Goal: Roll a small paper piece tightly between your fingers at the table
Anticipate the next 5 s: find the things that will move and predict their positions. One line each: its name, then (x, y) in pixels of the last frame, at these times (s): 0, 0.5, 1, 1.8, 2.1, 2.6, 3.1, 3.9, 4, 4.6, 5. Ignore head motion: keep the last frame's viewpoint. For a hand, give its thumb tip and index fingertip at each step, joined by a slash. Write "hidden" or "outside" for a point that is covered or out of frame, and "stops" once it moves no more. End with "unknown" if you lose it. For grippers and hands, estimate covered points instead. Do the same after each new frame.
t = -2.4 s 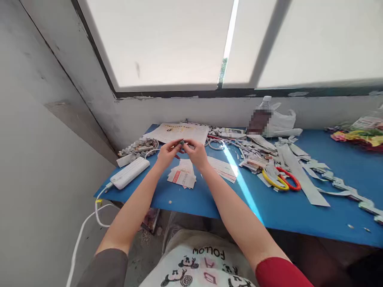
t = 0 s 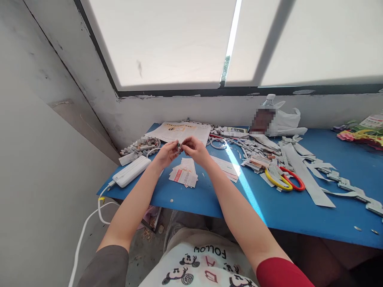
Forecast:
left hand: (180, 140)/(178, 144) (182, 142)/(179, 145) (183, 143)/(180, 146) (182, 143)/(181, 143) (185, 145)/(184, 144) (186, 145)/(185, 147) (188, 148)/(186, 153) (187, 146)/(182, 156) stops

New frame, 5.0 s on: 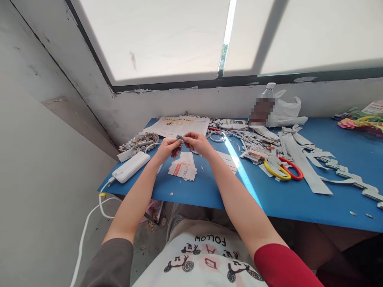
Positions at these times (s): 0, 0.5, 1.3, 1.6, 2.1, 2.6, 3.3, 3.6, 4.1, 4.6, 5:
left hand: (184, 141)/(179, 150) (182, 137)/(179, 147) (181, 139)/(178, 149) (181, 140)/(178, 150) (185, 145)/(180, 154) (187, 145)/(182, 153) (178, 135)/(173, 146) (178, 136)/(175, 147) (181, 139)/(180, 147) (180, 139)/(181, 146) (182, 140)/(178, 149)

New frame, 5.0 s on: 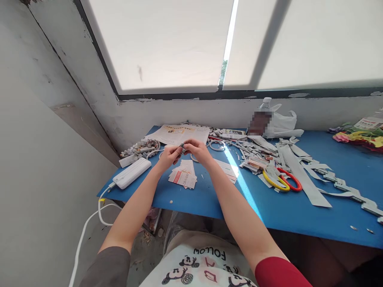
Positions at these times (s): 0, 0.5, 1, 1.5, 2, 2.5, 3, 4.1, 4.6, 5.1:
small printed paper piece: (182, 147) (181, 147) (182, 148) (182, 148) (180, 151) (177, 150) (176, 152) (177, 143) stops
left hand: (183, 147)/(179, 157) (184, 150)/(181, 159) (185, 151)/(181, 160) (184, 150)/(179, 158) (179, 149)/(171, 153) (173, 138)/(176, 151) (173, 138)/(173, 153) (177, 141)/(174, 139) (179, 142)/(178, 141) (180, 143)/(179, 142)
right hand: (182, 147)/(183, 146) (181, 148)/(183, 148) (182, 150)/(183, 149) (182, 149)/(183, 149) (181, 152)/(179, 150) (178, 151)/(181, 154) (173, 153)/(175, 156) (180, 144)/(179, 146) (180, 146)/(181, 149) (180, 146)/(181, 149)

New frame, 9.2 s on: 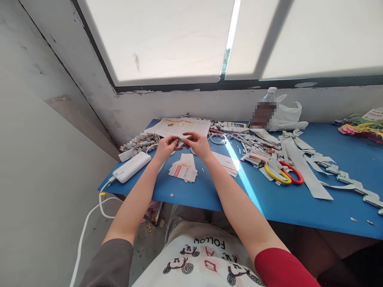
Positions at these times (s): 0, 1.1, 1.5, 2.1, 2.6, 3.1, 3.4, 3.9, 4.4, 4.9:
left hand: (182, 140)/(180, 141) (184, 148)/(182, 148) (184, 144)/(182, 139) (179, 141)/(180, 139) (177, 140)/(179, 138) (176, 140)/(178, 138) (176, 141)/(178, 138) (175, 141)/(178, 138) (177, 141)/(179, 138) (179, 141)/(181, 139)
right hand: (181, 139)/(182, 137) (183, 147)/(185, 148) (184, 137)/(185, 139) (183, 139)/(180, 140) (184, 140)/(180, 139) (185, 140)/(179, 139) (184, 142)/(179, 141) (183, 141)/(179, 140) (183, 140)/(180, 141) (183, 138)/(180, 140)

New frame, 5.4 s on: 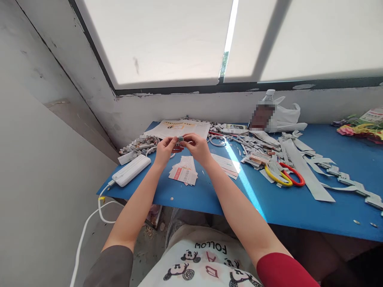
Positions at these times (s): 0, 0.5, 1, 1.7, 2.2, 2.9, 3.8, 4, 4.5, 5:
left hand: (178, 137)/(179, 141) (181, 139)/(180, 143) (181, 139)/(180, 144) (182, 145)/(183, 145) (185, 145)/(183, 144) (180, 141)/(179, 144) (182, 143)/(180, 146) stops
right hand: (180, 141)/(181, 142) (181, 142)/(181, 134) (181, 143)/(179, 137) (182, 141)/(183, 143) (185, 140)/(185, 141) (181, 144)/(179, 141) (181, 145)/(178, 142) (184, 142)/(181, 137) (185, 140)/(184, 143) (188, 139)/(187, 142)

